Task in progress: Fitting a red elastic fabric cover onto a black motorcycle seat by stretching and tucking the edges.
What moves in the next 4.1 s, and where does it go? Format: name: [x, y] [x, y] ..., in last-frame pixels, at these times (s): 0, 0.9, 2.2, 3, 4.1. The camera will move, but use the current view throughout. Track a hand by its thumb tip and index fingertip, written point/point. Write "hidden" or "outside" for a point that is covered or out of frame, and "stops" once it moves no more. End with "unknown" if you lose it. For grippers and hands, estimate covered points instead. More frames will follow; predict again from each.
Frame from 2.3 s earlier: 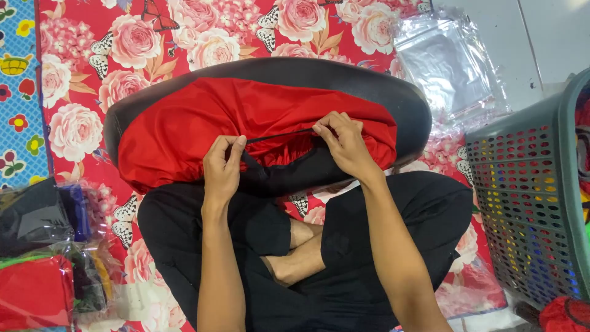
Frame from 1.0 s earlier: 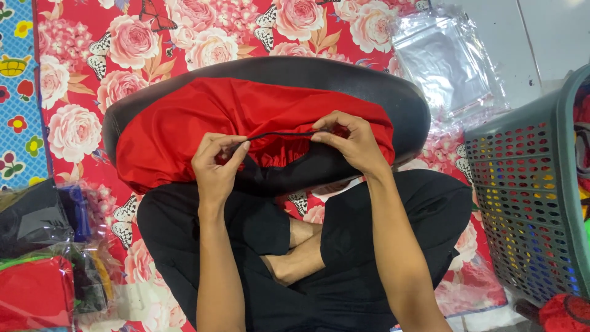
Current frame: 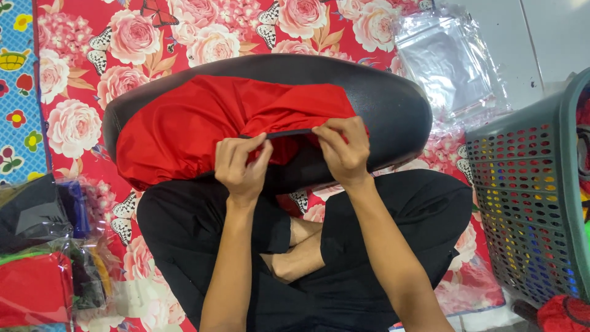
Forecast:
left hand: [260, 133]/[264, 135] [232, 136]/[234, 139] [260, 138]/[263, 133] [250, 135]/[254, 148] [299, 153]/[293, 135]
right hand: [319, 123]/[316, 130] [305, 136]/[311, 138] [328, 117]/[331, 117] [335, 115]/[332, 128] [317, 123]/[324, 136]

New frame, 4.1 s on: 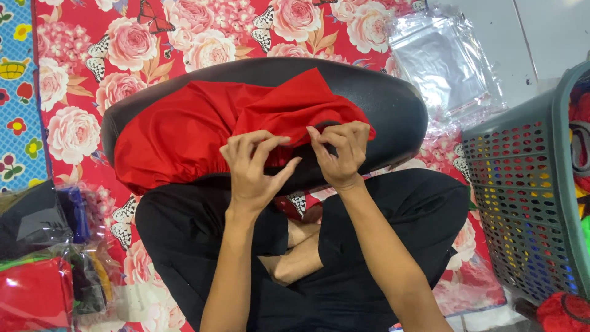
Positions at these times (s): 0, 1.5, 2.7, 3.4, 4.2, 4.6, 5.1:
left hand: [293, 155]/[287, 138] [259, 139]/[264, 142] [210, 137]/[213, 140] [241, 143]/[247, 155] [233, 139]/[238, 151] [246, 143]/[246, 137] [279, 163]/[256, 132]
right hand: [310, 126]/[318, 138] [310, 136]/[311, 144] [350, 106]/[349, 107] [330, 120]/[332, 140] [337, 116]/[340, 136] [317, 126]/[316, 119] [323, 126]/[323, 134]

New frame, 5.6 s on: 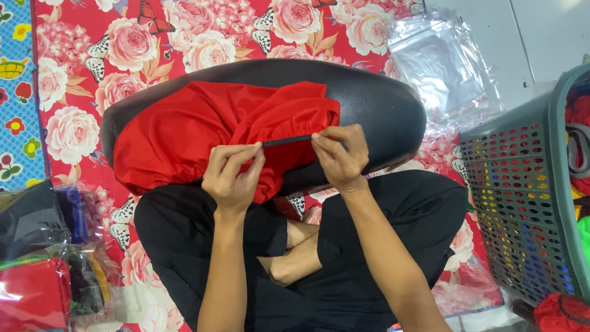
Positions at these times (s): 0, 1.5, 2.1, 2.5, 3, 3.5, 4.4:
red fabric seat cover with black elastic trim: [230, 124] [235, 126] [236, 125] [237, 127] [238, 126] [240, 125] [297, 116]
left hand: [256, 141]/[260, 147] [213, 140]/[218, 145] [241, 147]/[242, 143] [231, 143]/[236, 153] [240, 145]/[240, 148] [248, 159]/[253, 145] [262, 145]/[266, 157]
right hand: [313, 130]/[314, 138] [339, 109]/[335, 112] [305, 133]/[305, 134] [315, 123]/[320, 136] [312, 130]/[314, 134] [322, 123]/[321, 127] [374, 104]/[367, 106]

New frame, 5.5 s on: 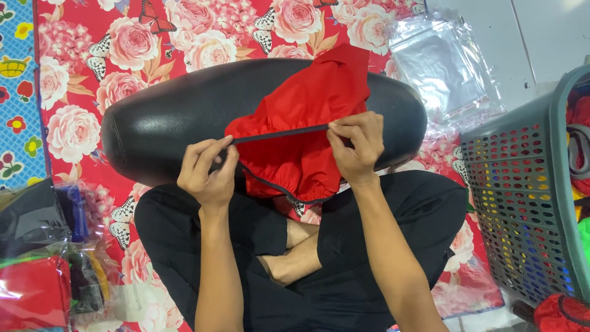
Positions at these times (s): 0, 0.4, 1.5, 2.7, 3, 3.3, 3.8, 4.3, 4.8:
red fabric seat cover with black elastic trim: [302, 127] [300, 130] [299, 133] [279, 125] [279, 125] [286, 122] [288, 127] [285, 144] [282, 150]
left hand: [226, 139]/[230, 135] [251, 153]/[252, 153] [237, 147]/[241, 155] [224, 137]/[225, 138] [223, 138]/[225, 140] [224, 140]/[226, 140] [261, 146]/[259, 138] [252, 147]/[258, 160] [228, 141]/[226, 159]
right hand: [329, 120]/[330, 125] [306, 146]/[308, 151] [325, 132]/[328, 146] [293, 146]/[293, 144] [318, 127]/[315, 134] [352, 109]/[346, 109] [316, 126]/[308, 117] [316, 131]/[316, 154] [322, 116]/[319, 152]

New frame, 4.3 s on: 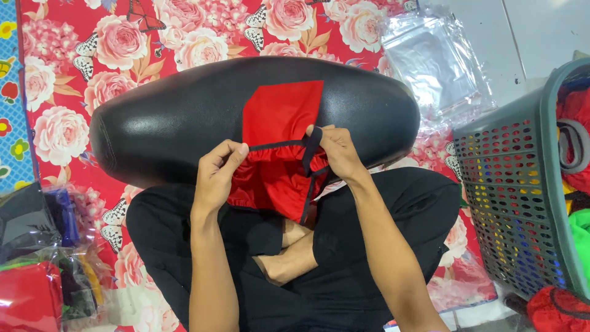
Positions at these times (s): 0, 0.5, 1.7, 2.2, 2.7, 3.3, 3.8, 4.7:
red fabric seat cover with black elastic trim: [278, 143] [276, 149] [277, 137] [272, 133] [270, 137] [269, 138] [273, 141] [274, 141]
left hand: [245, 147]/[251, 159] [220, 140]/[218, 159] [269, 165]/[255, 146] [241, 145]/[247, 147] [222, 142]/[228, 146] [238, 143]/[239, 141] [237, 142]/[242, 158] [224, 136]/[227, 155]
right hand: [309, 129]/[310, 153] [315, 114]/[313, 150] [308, 132]/[307, 136] [326, 114]/[325, 124] [340, 110]/[335, 116] [322, 117]/[321, 118] [320, 124]/[317, 139] [327, 117]/[325, 130]

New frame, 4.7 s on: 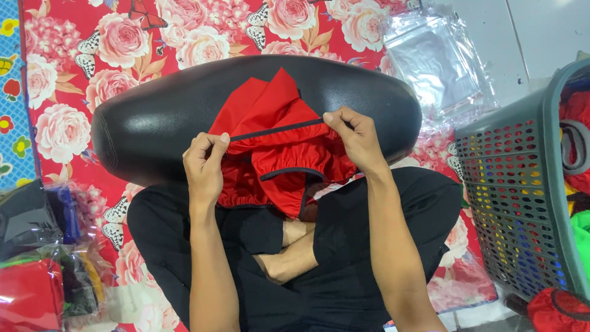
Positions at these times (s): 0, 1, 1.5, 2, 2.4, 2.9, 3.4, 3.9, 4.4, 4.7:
left hand: [225, 134]/[228, 154] [270, 142]/[273, 147] [229, 138]/[237, 144] [209, 137]/[215, 138] [258, 148]/[257, 145] [239, 143]/[243, 161] [224, 138]/[227, 160] [259, 147]/[258, 149] [267, 161]/[260, 130] [276, 141]/[279, 146]
right hand: [328, 116]/[326, 129] [295, 137]/[300, 146] [326, 119]/[325, 130] [341, 111]/[339, 117] [307, 131]/[303, 129] [321, 129]/[319, 144] [333, 118]/[334, 137] [315, 130]/[309, 137] [318, 125]/[319, 132] [296, 136]/[299, 146]

